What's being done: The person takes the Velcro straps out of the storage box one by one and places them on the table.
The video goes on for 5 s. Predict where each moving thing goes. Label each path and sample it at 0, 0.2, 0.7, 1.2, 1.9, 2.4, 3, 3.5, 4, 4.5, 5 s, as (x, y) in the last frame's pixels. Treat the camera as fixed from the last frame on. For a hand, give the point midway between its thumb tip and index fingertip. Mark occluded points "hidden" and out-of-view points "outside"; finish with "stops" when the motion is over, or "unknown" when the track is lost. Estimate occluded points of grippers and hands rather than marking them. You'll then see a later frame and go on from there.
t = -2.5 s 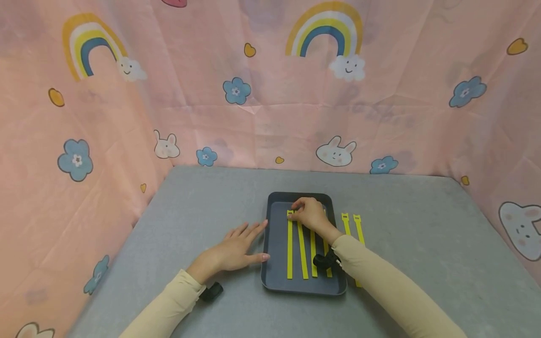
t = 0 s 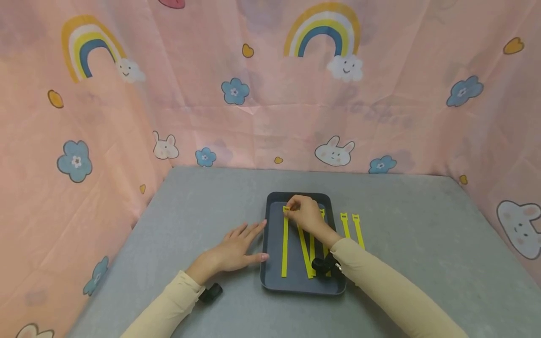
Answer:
yellow Velcro strap: (285, 242) (285, 241) (285, 232) (286, 225) (300, 211) (322, 205) (350, 210) (366, 224) (380, 239) (382, 248) (376, 246)
right hand: (292, 211) (291, 209) (291, 199) (293, 191) (311, 178) (338, 169) (364, 173) (374, 186) (385, 200) (381, 207) (376, 210)

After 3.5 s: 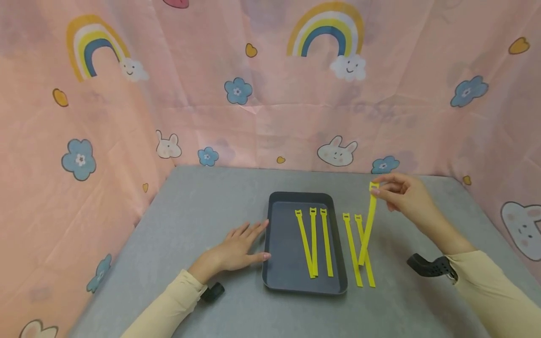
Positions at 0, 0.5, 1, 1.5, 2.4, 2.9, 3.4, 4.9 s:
yellow Velcro strap: (369, 224) (383, 240) (384, 248) (379, 246) (374, 249) stops
right hand: (377, 187) (388, 201) (384, 207) (379, 210) (372, 216) (371, 217) (371, 217) (365, 202)

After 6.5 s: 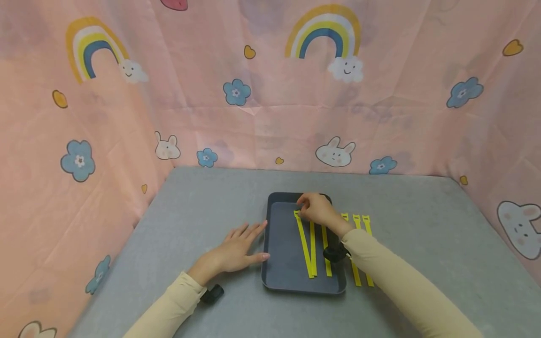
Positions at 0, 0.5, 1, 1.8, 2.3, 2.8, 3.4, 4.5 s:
yellow Velcro strap: (304, 243) (305, 243) (306, 244) (302, 244) (301, 245) (297, 245) (296, 245) (293, 247)
right hand: (307, 208) (303, 213) (303, 214) (302, 213) (302, 213) (302, 212) (300, 213) (296, 209)

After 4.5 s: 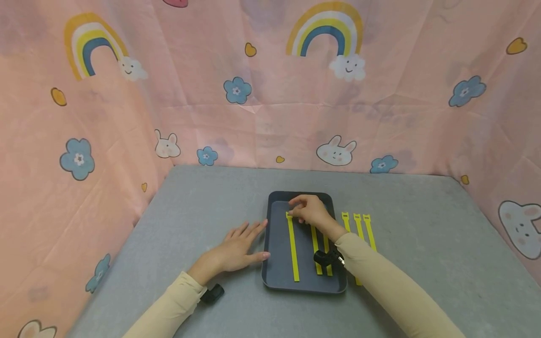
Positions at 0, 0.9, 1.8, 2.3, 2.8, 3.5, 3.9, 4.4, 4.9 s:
yellow Velcro strap: (293, 246) (291, 246) (295, 245) (298, 245) (289, 244) (279, 238) (283, 228) (295, 218) (313, 206)
right hand: (297, 208) (298, 215) (296, 214) (294, 214) (296, 214) (292, 204) (299, 196) (309, 186) (329, 177)

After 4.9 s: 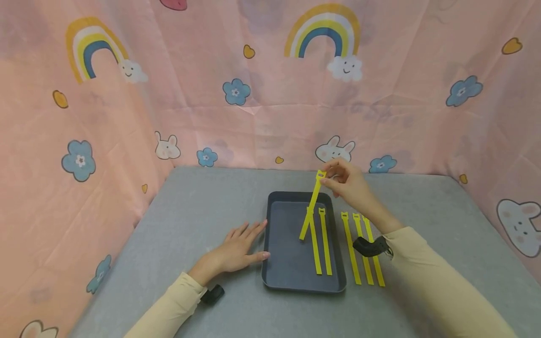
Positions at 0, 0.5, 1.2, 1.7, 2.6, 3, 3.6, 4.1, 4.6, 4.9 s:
yellow Velcro strap: (312, 206) (339, 207) (380, 223) (398, 242) (389, 247) (388, 248) (384, 248) stops
right hand: (328, 177) (357, 173) (392, 187) (405, 204) (395, 208) (391, 208) (386, 212) (382, 215) stops

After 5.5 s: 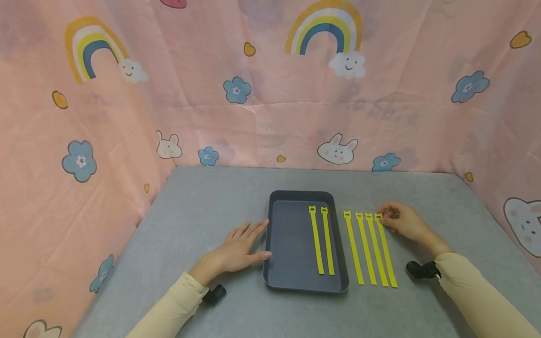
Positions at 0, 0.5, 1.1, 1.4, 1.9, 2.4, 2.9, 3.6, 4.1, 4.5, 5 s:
yellow Velcro strap: (316, 239) (316, 239) (316, 239) (316, 239) (316, 239) (316, 239) (317, 241) (311, 242) (300, 242) stops
right hand: (384, 215) (384, 215) (383, 206) (372, 199) (350, 196) (323, 201) (313, 210) (303, 217) (296, 217) (298, 209) (305, 204)

